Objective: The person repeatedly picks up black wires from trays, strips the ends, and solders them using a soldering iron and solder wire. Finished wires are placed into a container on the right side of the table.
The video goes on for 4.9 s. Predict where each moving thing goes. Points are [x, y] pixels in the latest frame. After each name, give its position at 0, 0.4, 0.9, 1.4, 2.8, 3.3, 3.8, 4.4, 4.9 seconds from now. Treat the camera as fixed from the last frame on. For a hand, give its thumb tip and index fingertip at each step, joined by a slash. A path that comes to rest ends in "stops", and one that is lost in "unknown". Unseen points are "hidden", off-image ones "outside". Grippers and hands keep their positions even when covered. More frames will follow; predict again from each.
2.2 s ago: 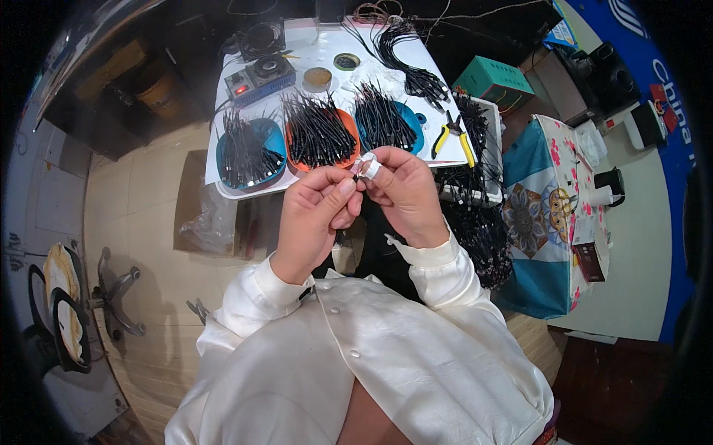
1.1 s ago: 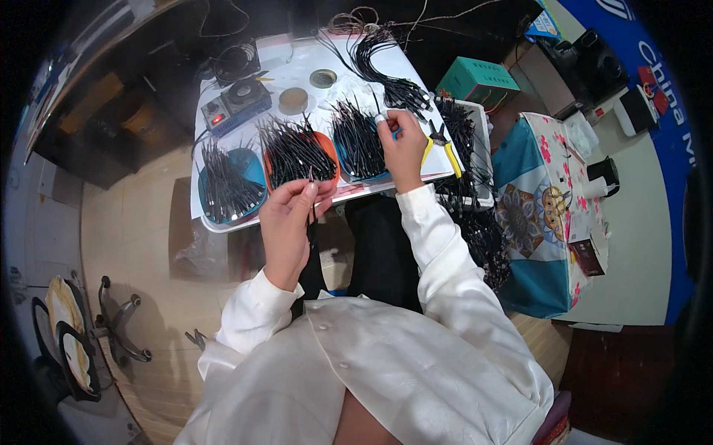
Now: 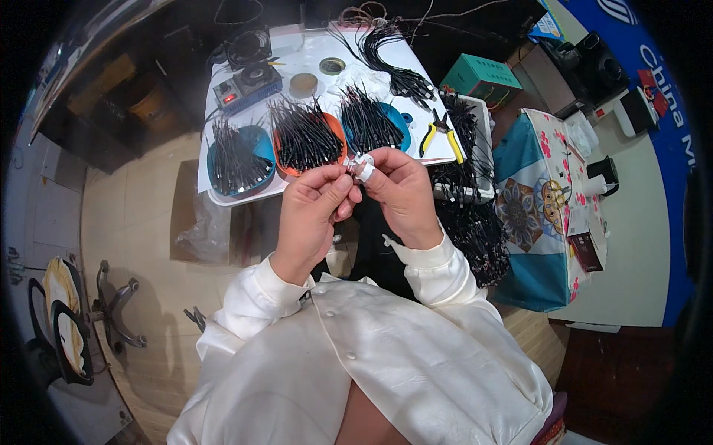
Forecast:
bunch of short black wires: [346, 172] [353, 185] [353, 176] [340, 168] [349, 191] [369, 183] [377, 208] [379, 215] [364, 216]
long black USB cable: hidden hidden hidden [379, 58] [361, 170] [350, 239] [345, 266] [342, 267] [337, 270]
left hand: [344, 179]/[351, 171] [346, 190]/[358, 181] [347, 182]/[356, 184] [337, 173]/[345, 174] [344, 195]/[353, 203] [366, 191]/[374, 177] [371, 212]/[382, 211] [375, 219]/[386, 217] [368, 215]/[376, 215]
right hand: [362, 169]/[359, 161] [364, 178]/[359, 172] [372, 135]/[365, 131] [393, 86]/[401, 87] [393, 151]/[385, 138] [382, 188]/[394, 186] [398, 198]/[384, 188] [390, 205]/[380, 206] [373, 211]/[389, 210]

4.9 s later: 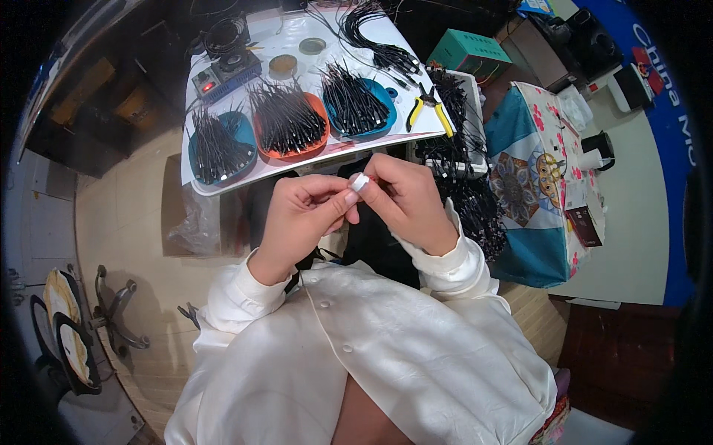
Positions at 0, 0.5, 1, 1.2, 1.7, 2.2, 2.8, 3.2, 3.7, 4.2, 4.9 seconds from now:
bunch of short black wires: [349, 195] [347, 201] [357, 205] [361, 209] [357, 210] [352, 224] [338, 240] [338, 247] [338, 257] [339, 248] [339, 261]
left hand: [352, 193]/[361, 192] [341, 203]/[347, 210] [354, 210]/[357, 214] [351, 222]/[357, 204] [350, 222]/[355, 212] [346, 229]/[354, 227] [339, 228]/[348, 222] [340, 228]/[351, 226] [338, 234]/[351, 230] [345, 234]/[356, 233] [340, 238]/[354, 238]
right hand: [358, 189]/[375, 187] [387, 196]/[380, 170] [380, 206]/[377, 196] [375, 204]/[374, 207] [386, 216]/[381, 203] [381, 218]/[372, 196] [383, 221]/[380, 204] [372, 197]/[372, 197] [379, 231]/[373, 223] [381, 233]/[377, 216] [375, 238]/[371, 227]

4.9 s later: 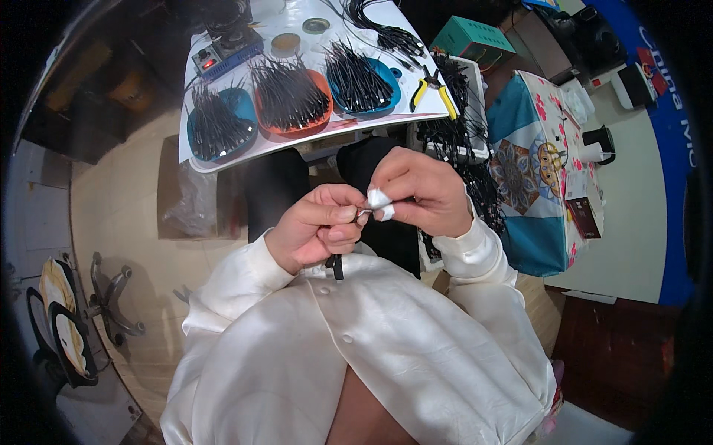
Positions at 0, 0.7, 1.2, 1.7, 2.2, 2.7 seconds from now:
bunch of short black wires: [343, 236] [357, 211] [329, 165] [274, 43] [272, 50] [238, 30]
long black USB cable: hidden hidden [327, 202] [252, 137] [238, 120] [236, 125]
left hand: [345, 213]/[359, 213] [351, 215]/[361, 205] [325, 163]/[332, 157] [273, 46]/[273, 45] [270, 51]/[266, 51] [238, 33]/[235, 32]
right hand: [381, 213]/[378, 200] [374, 225]/[378, 202] [375, 182]/[374, 154] [372, 165]/[368, 150] stops

